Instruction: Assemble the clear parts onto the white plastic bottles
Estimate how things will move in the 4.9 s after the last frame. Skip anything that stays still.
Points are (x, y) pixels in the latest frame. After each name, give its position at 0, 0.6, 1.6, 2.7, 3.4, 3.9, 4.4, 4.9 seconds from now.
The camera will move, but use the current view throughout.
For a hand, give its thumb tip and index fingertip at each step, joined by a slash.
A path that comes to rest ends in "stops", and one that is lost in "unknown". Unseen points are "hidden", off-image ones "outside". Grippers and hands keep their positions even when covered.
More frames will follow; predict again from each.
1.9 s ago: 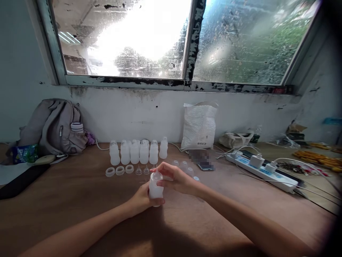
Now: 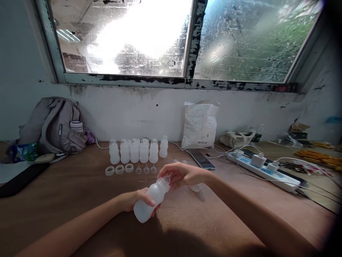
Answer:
white plastic baby bottle with nipple: (151, 201) (151, 201) (152, 202) (146, 191) (161, 200) (160, 197) (143, 177) (141, 182)
clear dome cap: (175, 164) (175, 164) (175, 164) (175, 164) (175, 164) (175, 164) (175, 164) (153, 156)
left hand: (153, 206)/(160, 202) (155, 204)/(159, 205) (156, 207)/(159, 206) (152, 201)/(147, 196) (157, 184)/(162, 189) (157, 182)/(162, 184) (154, 182)/(152, 175) (150, 183)/(149, 176)
right hand: (173, 191)/(159, 180) (171, 193)/(160, 179) (167, 177)/(173, 185) (160, 191)/(156, 179) (167, 223)/(166, 215) (170, 217)/(163, 211) (170, 158)/(172, 157) (159, 154)/(157, 150)

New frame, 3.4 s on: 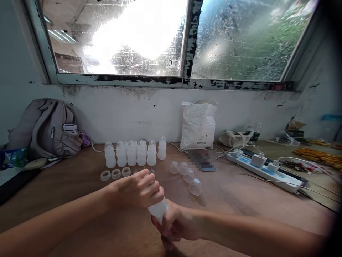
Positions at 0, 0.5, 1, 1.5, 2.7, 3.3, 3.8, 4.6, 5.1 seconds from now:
white plastic baby bottle with nipple: (158, 209) (157, 207) (139, 183) (136, 189) (137, 190) (137, 191) (137, 191) (137, 195) (141, 225)
clear dome cap: (174, 168) (174, 168) (174, 168) (149, 160) (144, 170) (143, 170) (143, 170) (158, 198) (169, 224)
left hand: (154, 191)/(159, 196) (154, 189)/(159, 191) (151, 188)/(149, 180) (147, 189)/(146, 182) (148, 191)/(146, 183) (147, 191)/(147, 184) (148, 191)/(146, 184) (135, 187)/(133, 185) (134, 212)/(131, 211)
right hand: (165, 236)/(165, 227) (168, 230)/(161, 223) (169, 161)/(170, 160) (156, 157)/(154, 153) (148, 165)/(146, 164) (148, 171)/(142, 161) (148, 172)/(142, 163) (168, 192)/(166, 189) (163, 197)/(160, 212)

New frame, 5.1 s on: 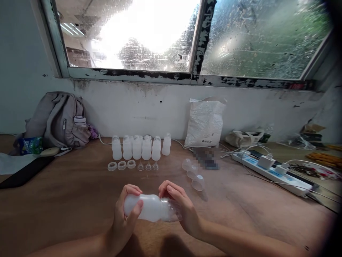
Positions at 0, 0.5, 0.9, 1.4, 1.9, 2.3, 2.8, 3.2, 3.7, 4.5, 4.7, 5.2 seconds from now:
white plastic baby bottle with nipple: (148, 208) (149, 216) (145, 162) (156, 126) (157, 141) stops
clear dome cap: (173, 210) (178, 221) (164, 156) (162, 116) (159, 133) (158, 133) hidden hidden hidden hidden hidden hidden
translucent screw collar ring: (131, 164) (131, 164) (131, 164) (131, 164) (131, 164) (131, 164) (131, 164) (136, 173) (140, 181) stops
clear silicone nipple: (156, 166) (156, 166) (156, 166) (156, 166) (156, 166) (156, 166) (156, 166) (156, 166) (153, 171) (145, 178) (143, 178) (143, 181)
left hand: (140, 198)/(138, 197) (141, 209)/(140, 207) (140, 163)/(139, 157) (134, 167)/(132, 162) (136, 171)/(139, 172) (132, 168)/(135, 167) (132, 170)/(132, 167) (138, 176)/(138, 176) (144, 191)/(144, 177) (142, 184)/(145, 175) (141, 183)/(145, 174) (141, 184)/(145, 177)
right hand: (167, 186)/(164, 200) (168, 198)/(169, 207) (165, 153)/(162, 150) (159, 119)/(160, 114) (156, 134)/(156, 131) (157, 135)/(157, 132) (158, 132)/(158, 128) (156, 168)/(156, 160) (154, 173)/(153, 168) (150, 179)/(145, 173) (152, 186)/(145, 172) (151, 188)/(144, 172)

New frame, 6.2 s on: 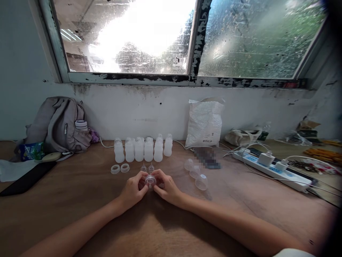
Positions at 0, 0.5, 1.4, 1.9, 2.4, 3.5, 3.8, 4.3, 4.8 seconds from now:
clear silicone nipple: (150, 182) (151, 185) (151, 187) (150, 188) (151, 190) (150, 186) (150, 183) (151, 186) (151, 188)
left hand: (148, 184)/(151, 179) (147, 186)/(151, 182) (150, 184)/(149, 186) (151, 181)/(150, 185) (150, 184)/(148, 188) (147, 187)/(149, 184) (147, 184)/(150, 180) (149, 185)/(151, 184) (150, 185)/(151, 186)
right hand: (154, 186)/(151, 178) (155, 186)/(153, 181) (153, 184)/(151, 183) (154, 183)/(152, 183) (153, 186)/(151, 186) (155, 186)/(151, 181) (155, 185)/(151, 179) (156, 187)/(152, 182) (155, 186)/(154, 185)

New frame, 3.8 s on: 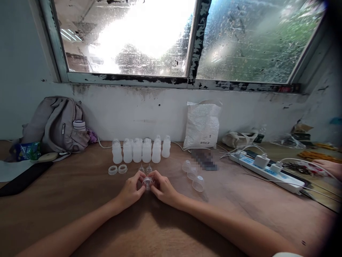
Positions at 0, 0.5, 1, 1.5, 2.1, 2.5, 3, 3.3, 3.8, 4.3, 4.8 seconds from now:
clear silicone nipple: (148, 184) (149, 187) (149, 190) (148, 191) (148, 190) (145, 190) (146, 191) (147, 191) (149, 188) (148, 183) (146, 177)
left hand: (145, 185)/(147, 181) (147, 186)/(148, 186) (147, 186)/(148, 187) (146, 187)/(146, 189) (145, 190)/(147, 189) (143, 187)/(144, 185) (143, 187)/(145, 182) (145, 187)/(147, 183) (146, 188)/(148, 185) (149, 181)/(147, 178) (144, 176)/(145, 169)
right hand: (153, 186)/(148, 180) (153, 188)/(150, 183) (152, 187)/(151, 186) (153, 189)/(150, 187) (152, 190)/(150, 187) (152, 194)/(146, 186) (152, 190)/(147, 186) (151, 192)/(148, 187) (154, 189)/(151, 185) (152, 185)/(150, 181) (152, 184)/(150, 175)

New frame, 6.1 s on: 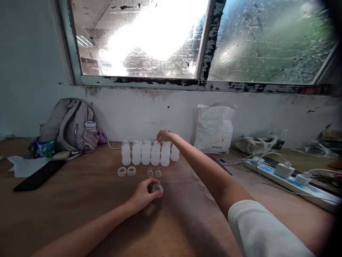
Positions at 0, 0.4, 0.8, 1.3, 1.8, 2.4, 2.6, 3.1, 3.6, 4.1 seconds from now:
translucent screw collar ring: (157, 190) (157, 190) (157, 190) (154, 183) (166, 166) (169, 173) (169, 173) (175, 173) (175, 172) (168, 167)
clear silicone nipple: (157, 188) (157, 188) (157, 187) (153, 177) (165, 163) (169, 170) (169, 169) (176, 169) (176, 167) (168, 162)
white plastic baby bottle: (161, 148) (160, 148) (161, 144) (170, 147) (167, 184) (167, 186) (168, 186) (170, 190) (170, 192) (167, 186)
left hand: (161, 192)/(160, 185) (161, 192)/(160, 185) (161, 191)/(160, 185) (156, 179)/(157, 176) (166, 164)/(169, 161) (170, 173)/(171, 164) (172, 175)/(170, 163) (180, 198)/(178, 191) (177, 198)/(178, 196) (175, 190)/(176, 188)
right hand: (160, 143)/(158, 143) (157, 141)/(157, 139) (159, 140)/(159, 138) (174, 141)/(175, 136) (169, 196)/(166, 177) (169, 199)/(165, 180) (173, 194)/(173, 165) (179, 179)/(176, 171) (181, 177)/(174, 171) (183, 167)/(179, 168)

